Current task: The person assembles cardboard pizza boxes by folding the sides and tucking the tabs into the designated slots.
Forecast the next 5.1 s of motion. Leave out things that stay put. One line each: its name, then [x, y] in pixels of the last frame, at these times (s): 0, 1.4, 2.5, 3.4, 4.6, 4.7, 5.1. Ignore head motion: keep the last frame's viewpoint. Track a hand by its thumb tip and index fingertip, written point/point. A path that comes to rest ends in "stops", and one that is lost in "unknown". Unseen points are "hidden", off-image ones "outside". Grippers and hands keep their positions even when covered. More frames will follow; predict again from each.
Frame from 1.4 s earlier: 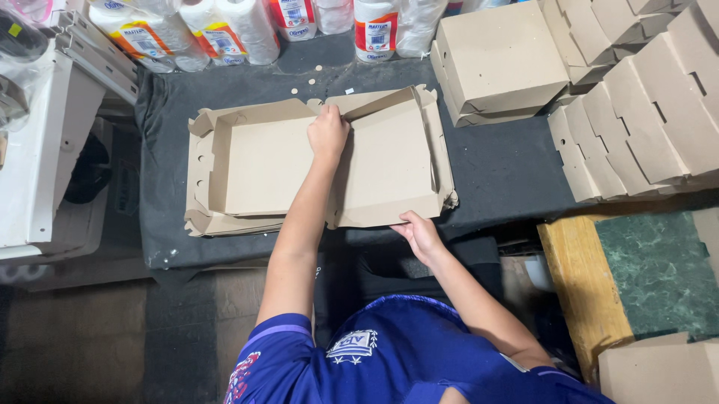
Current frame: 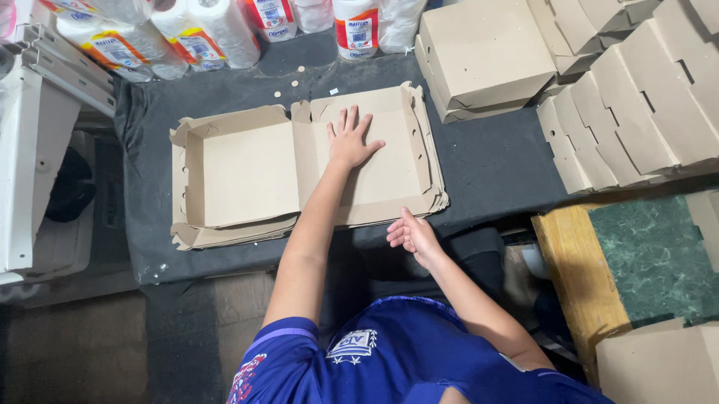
brown cardboard pizza box: [306, 165] [296, 176] [304, 167] stops
left hand: [385, 143]/[371, 116] [198, 216]/[183, 213] [191, 219]/[185, 218] [212, 226]/[217, 230] [203, 132]/[199, 117] [207, 129]/[204, 125] [211, 133]/[203, 129]
right hand: [403, 207]/[389, 229] [302, 238]/[297, 240] [269, 206]/[262, 194] [271, 207]/[264, 195] [267, 231]/[254, 189] stops

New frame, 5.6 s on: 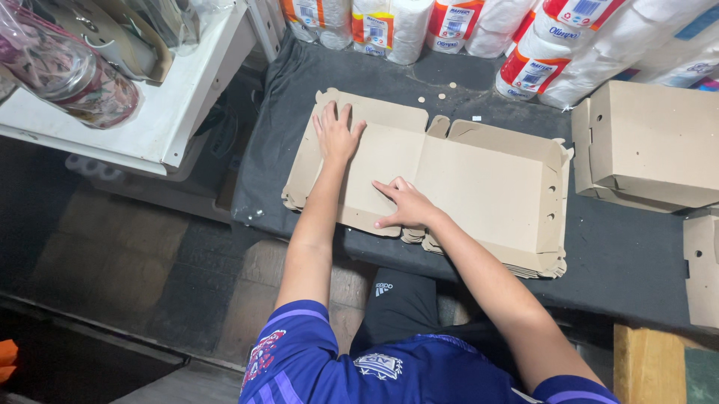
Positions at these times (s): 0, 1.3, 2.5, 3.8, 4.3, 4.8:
brown cardboard pizza box: [425, 182] [428, 194] [442, 191] [439, 200] stops
brown cardboard pizza box: [663, 139] [663, 139] [663, 139] [660, 146] [658, 165] [676, 187]
left hand: [364, 119]/[350, 106] [466, 249]/[457, 213] [467, 252]/[470, 233] [518, 266]/[518, 238] [519, 282]/[516, 238] [494, 257]/[511, 247]
right hand: [374, 228]/[373, 181] [484, 237]/[510, 212] [518, 234]/[534, 221] [665, 178]/[676, 200] [678, 199]/[678, 207] [706, 243]/[684, 232]

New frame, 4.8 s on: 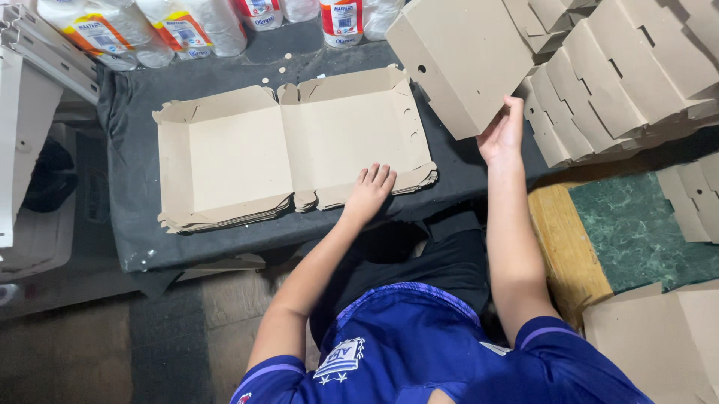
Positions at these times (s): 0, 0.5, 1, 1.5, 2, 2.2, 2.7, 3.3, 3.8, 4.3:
brown cardboard pizza box: [461, 58] [437, 75] [397, 110] [363, 149] [356, 142] [357, 143] [361, 148] [369, 147] [329, 123] [308, 142]
left hand: [387, 188]/[394, 172] [408, 187]/[416, 169] [406, 205]/[408, 192] [350, 218]/[354, 186] [349, 207]/[334, 184] [349, 207]/[331, 183] [350, 211]/[330, 183] [350, 201]/[320, 177] [280, 181]/[244, 167] [196, 185]/[180, 172]
right hand: [503, 94]/[493, 93] [488, 106]/[475, 102] [450, 129]/[450, 116] [414, 139]/[416, 126] [436, 143]/[422, 129] [444, 151]/[424, 132] [414, 173]/[427, 134] [431, 155]/[445, 131] [405, 172]/[426, 142] [419, 156]/[426, 131]

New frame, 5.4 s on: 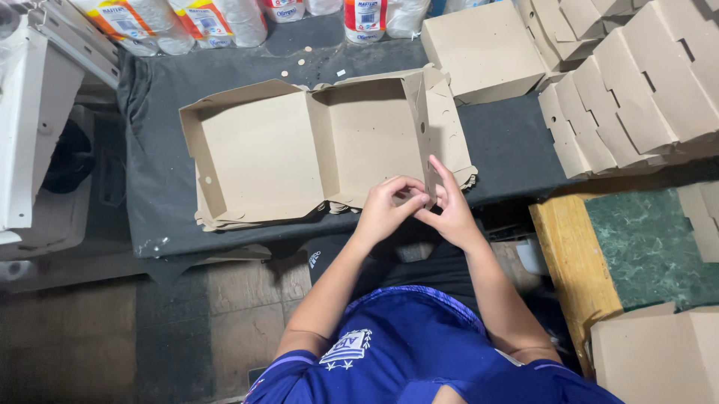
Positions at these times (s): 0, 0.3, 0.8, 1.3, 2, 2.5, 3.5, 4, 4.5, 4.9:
brown cardboard pizza box: [315, 146] [315, 150] [313, 150] [310, 155] [310, 156] [311, 155] [328, 135] stops
left hand: [427, 200]/[426, 189] [422, 198]/[423, 191] [407, 164]/[407, 150] [408, 144]/[409, 144] [406, 141]/[403, 145] [408, 135]/[406, 143] [396, 182]/[398, 169] [344, 185]/[353, 186] [346, 187]/[352, 187] [351, 183]/[358, 188]
right hand: [413, 210]/[435, 152] [414, 216]/[435, 162] [413, 222]/[426, 171] [415, 230]/[425, 181] [415, 230]/[422, 182] [414, 231]/[421, 184] [432, 187]/[447, 150] [429, 170]/[456, 142] [366, 194]/[358, 177] [369, 190]/[369, 182]

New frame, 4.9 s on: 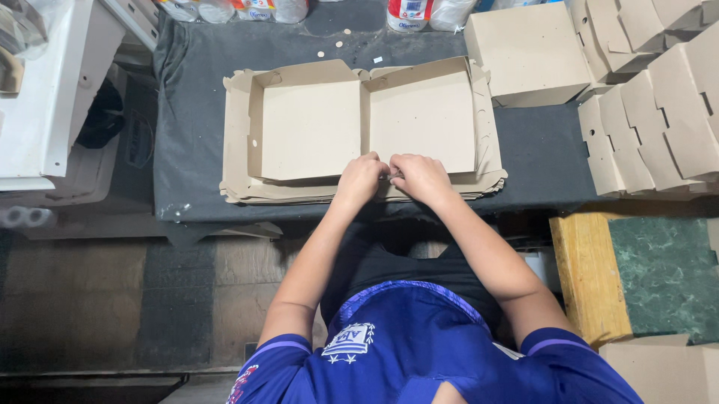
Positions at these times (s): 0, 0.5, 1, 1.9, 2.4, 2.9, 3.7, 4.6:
brown cardboard pizza box: [363, 123] [369, 121] [369, 121] [368, 121] [369, 120] [365, 123] [350, 135] [349, 143]
left hand: [378, 173]/[385, 179] [382, 172]/[390, 179] [387, 136]/[385, 132] [394, 83]/[390, 80] [391, 85]/[388, 82] [382, 87]/[378, 78] [331, 131]/[330, 128] [252, 195]/[254, 199]
right hand: [396, 182]/[397, 175] [399, 179]/[394, 176] [404, 129]/[400, 120] [401, 82]/[404, 80] [399, 80]/[401, 78] [398, 84]/[398, 77] [337, 110]/[327, 101] [263, 200]/[254, 179]

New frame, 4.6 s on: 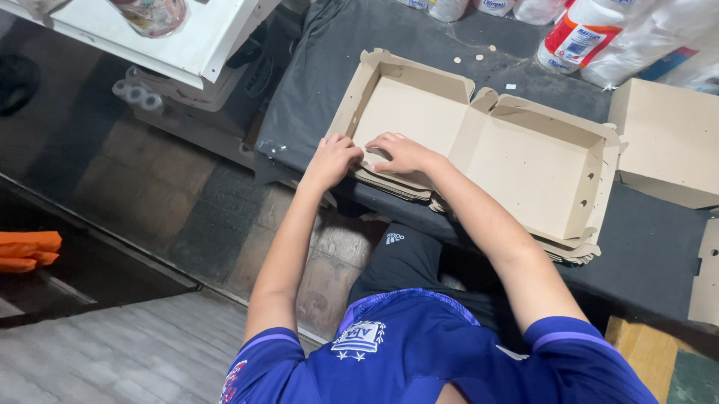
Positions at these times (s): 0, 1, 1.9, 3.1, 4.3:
left hand: [358, 160]/[357, 164] [365, 135]/[361, 137] [396, 60]/[395, 64] [409, 90]/[393, 67] [545, 164]/[553, 139]
right hand: [367, 169]/[365, 147] [379, 169]/[373, 154] [382, 160]/[375, 151] [381, 161]/[372, 148] [531, 188]/[536, 179]

